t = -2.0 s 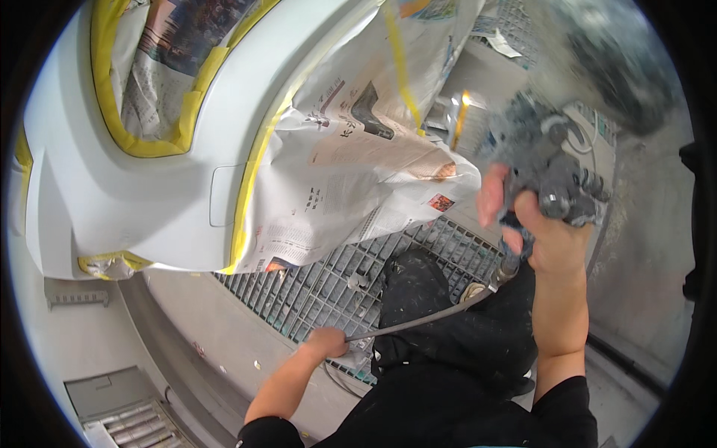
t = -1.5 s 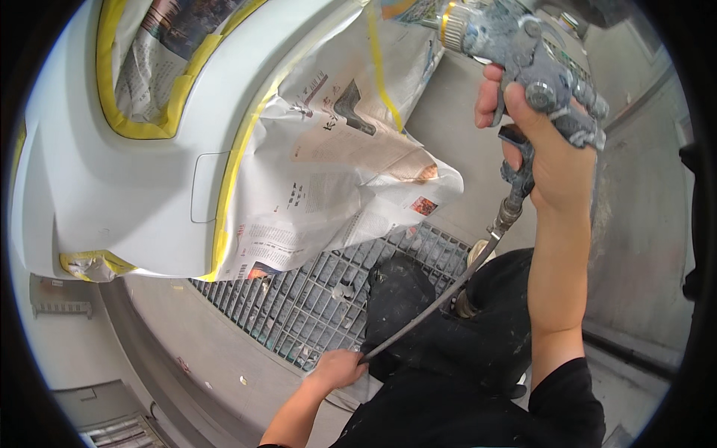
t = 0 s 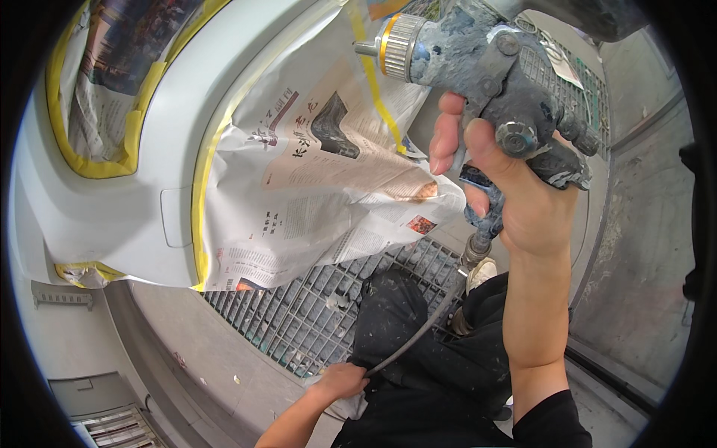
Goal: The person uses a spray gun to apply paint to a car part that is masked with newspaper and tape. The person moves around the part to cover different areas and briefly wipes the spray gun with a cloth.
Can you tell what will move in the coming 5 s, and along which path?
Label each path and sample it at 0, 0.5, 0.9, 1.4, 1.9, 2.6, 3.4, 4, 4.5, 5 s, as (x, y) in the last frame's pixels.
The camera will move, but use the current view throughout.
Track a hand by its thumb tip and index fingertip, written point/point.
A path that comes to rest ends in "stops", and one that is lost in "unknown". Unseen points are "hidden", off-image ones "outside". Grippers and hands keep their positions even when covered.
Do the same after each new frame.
paint spray gun with cup: (501, 73) (519, 54) outside outside (457, 9) (442, 45) (411, 56) (544, 158) (530, 144) (522, 135)
gray air hose: (423, 329) (442, 323) (472, 314) (472, 307) (468, 317) (413, 315) (426, 343) (403, 330) (403, 301) (408, 291)
white wiping cloth: (345, 403) (344, 399) (351, 400) (352, 402) (348, 401) (328, 418) (320, 423) (337, 399) (379, 388) (374, 385)
left hand: (366, 382)/(356, 380) (372, 377)/(363, 374) (388, 378)/(374, 373) (386, 381)/(371, 375) (384, 383)/(371, 376) (341, 399)/(332, 392) (338, 407)/(330, 400) (345, 377)/(347, 366) (407, 360)/(400, 364) (405, 348)/(400, 357)
right hand: (466, 127)/(446, 95) (491, 103)/(478, 87) (486, 25)/(478, 34) (464, 5)/(461, 11) (458, 74)/(456, 80) (414, 96)/(407, 95) (385, 133)/(390, 132) (509, 195)/(488, 178) (517, 193)/(475, 169) (515, 179)/(475, 164)

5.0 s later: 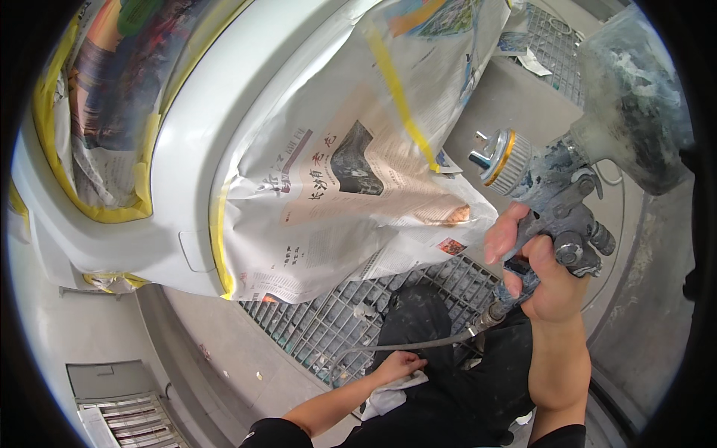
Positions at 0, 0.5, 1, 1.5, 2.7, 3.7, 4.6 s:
paint spray gun with cup: (562, 179) (556, 175) (461, 206) (535, 117) hidden outside outside
gray air hose: (414, 345) (403, 352) (363, 370) (407, 342) (655, 133) (616, 42) outside
white wiping cloth: (390, 396) (389, 395) (388, 391) (391, 390) (608, 130) hidden hidden
left hand: (425, 363)/(419, 371) (425, 361)/(420, 369) (425, 356)/(419, 367) (424, 355)/(421, 360) (603, 107)/(589, 119) unknown
right hand: (547, 238)/(506, 205) (541, 241)/(503, 204) (425, 264)/(410, 242) (507, 165)/(486, 146) unknown

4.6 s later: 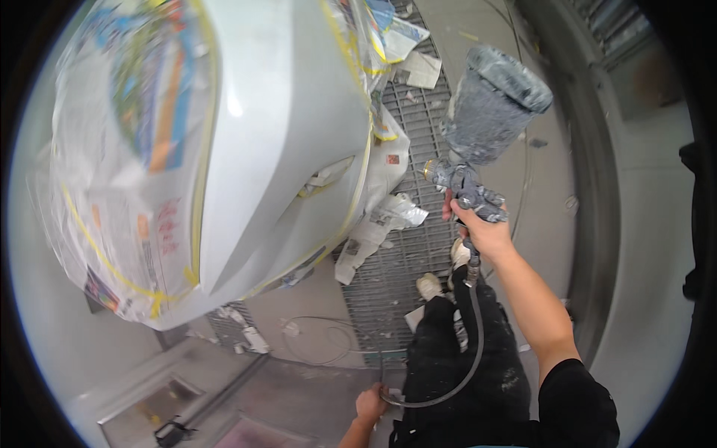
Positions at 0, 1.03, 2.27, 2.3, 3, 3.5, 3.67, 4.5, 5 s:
paint spray gun with cup: (465, 168) outside outside outside (465, 151) (459, 56) (451, 22) (469, 106) (440, 150)
gray air hose: (473, 370) (573, 287) (558, 274) (559, 268) (536, 329) (539, 290) (532, 279) (523, 311) (527, 320)
white wiping cloth: hidden (447, 352) (450, 352) (452, 347) (422, 380) (438, 361) (441, 351) (429, 361) (426, 370)
left hand: (387, 389)/(383, 390) (472, 331)/(462, 329) (471, 335)/(464, 330) (472, 331)/(466, 326) (447, 367)/(443, 363) (458, 348)/(456, 339) (460, 342)/(458, 332) (456, 357)/(454, 349) (455, 366)/(452, 360)
right hand: (452, 201)/(447, 197) outside (432, 14)/(428, 19) outside/(430, 2) (448, 196)/(441, 182) (455, 83)/(449, 83) (441, 48)/(436, 48) (443, 109)/(442, 109) (440, 170)/(436, 170)

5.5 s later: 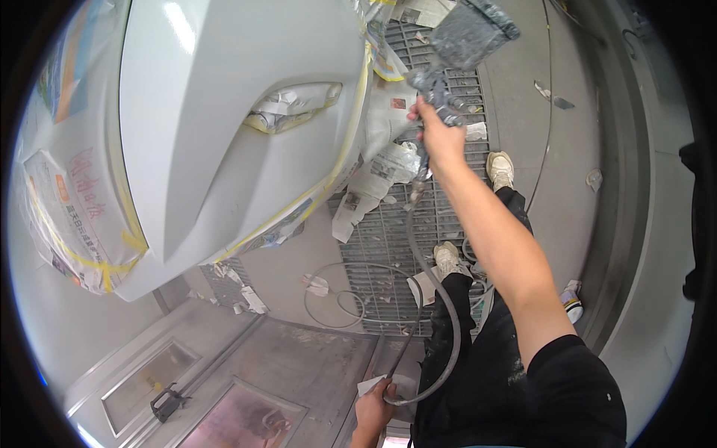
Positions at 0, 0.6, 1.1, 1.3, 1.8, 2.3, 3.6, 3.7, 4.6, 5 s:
paint spray gun with cup: (439, 81) (534, 232) hidden hidden hidden hidden hidden hidden hidden hidden
gray air hose: (456, 330) (486, 384) (545, 306) (578, 250) (581, 81) outside hidden hidden hidden hidden
white wiping cloth: (373, 389) (411, 398) (456, 295) hidden hidden hidden hidden hidden hidden hidden
left hand: (395, 387)/(390, 381) (414, 388)/(404, 389) (449, 298)/(445, 296) (473, 253)/(459, 255) (517, 104)/(505, 118) outside unknown
right hand: (418, 98)/(417, 101) (507, 277)/(485, 272) unknown

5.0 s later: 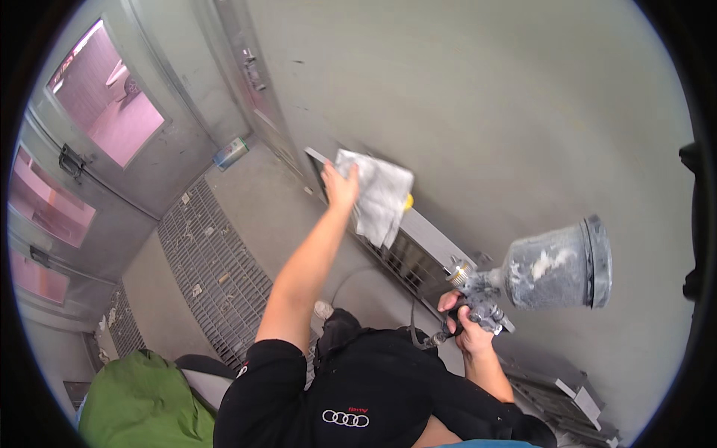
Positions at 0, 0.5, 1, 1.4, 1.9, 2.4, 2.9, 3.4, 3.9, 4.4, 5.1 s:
paint spray gun with cup: (491, 284) (214, 173) (130, 244) (69, 271) (60, 252) (50, 277) (48, 307) (53, 350) hidden (79, 408) (103, 432)
gray air hose: (412, 325) (242, 302) hidden hidden hidden hidden hidden (57, 347) (69, 377) (81, 401) (96, 415)
white wiping cloth: (376, 196) (417, 225) (417, 225) (417, 225) hidden hidden hidden hidden hidden hidden hidden
left hand: (353, 167)/(325, 160) (299, 326)/(302, 315) (124, 244)/(130, 236) (79, 274)/(80, 266) (59, 265)/(59, 262) (50, 279)/(50, 274) (48, 304)/(49, 300) (49, 342)/(49, 339) unknown
right hand: (462, 308)/(450, 300) (200, 215)/(204, 203) (122, 251)/(121, 246) (76, 274)/(69, 264) (56, 265)/(54, 265) (50, 290)/(50, 291) (52, 314)/(52, 314) (55, 355)/(57, 357) unknown

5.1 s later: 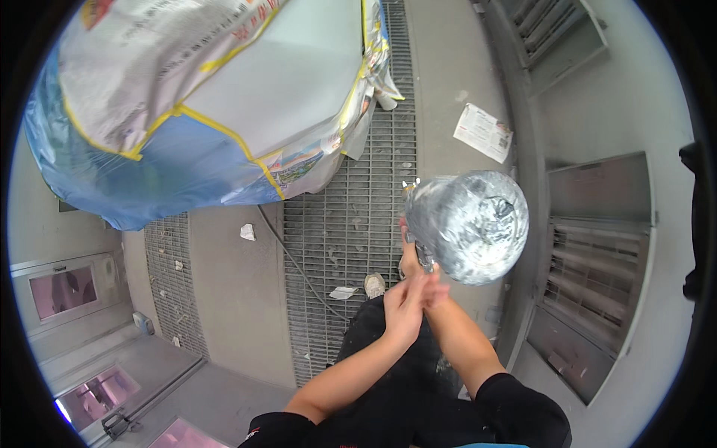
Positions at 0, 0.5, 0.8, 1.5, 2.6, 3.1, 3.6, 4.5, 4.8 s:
paint spray gun with cup: (439, 226) (408, 173) (417, 153) (420, 151) (424, 153) (414, 147) (398, 127) (412, 167) (410, 158)
gray air hose: (305, 280) (319, 212) (315, 203) (309, 204) (301, 204) (300, 215) (301, 232) (291, 230) (286, 230)
left hand: (412, 278)/(430, 285) (426, 338)/(418, 343) (337, 271)/(338, 272) (338, 287)/(341, 288) (340, 279)/(343, 281) (340, 282)/(344, 282) (353, 306)/(354, 309) (347, 241)/(336, 231) (342, 255)/(337, 242)
right hand: (403, 233)/(402, 229) (394, 189)/(390, 180) (405, 168)/(403, 162) (408, 164)/(409, 156) (413, 167)/(414, 160) (403, 163)/(403, 154) (387, 142)/(386, 137) (398, 181)/(397, 175) (399, 173)/(398, 168)

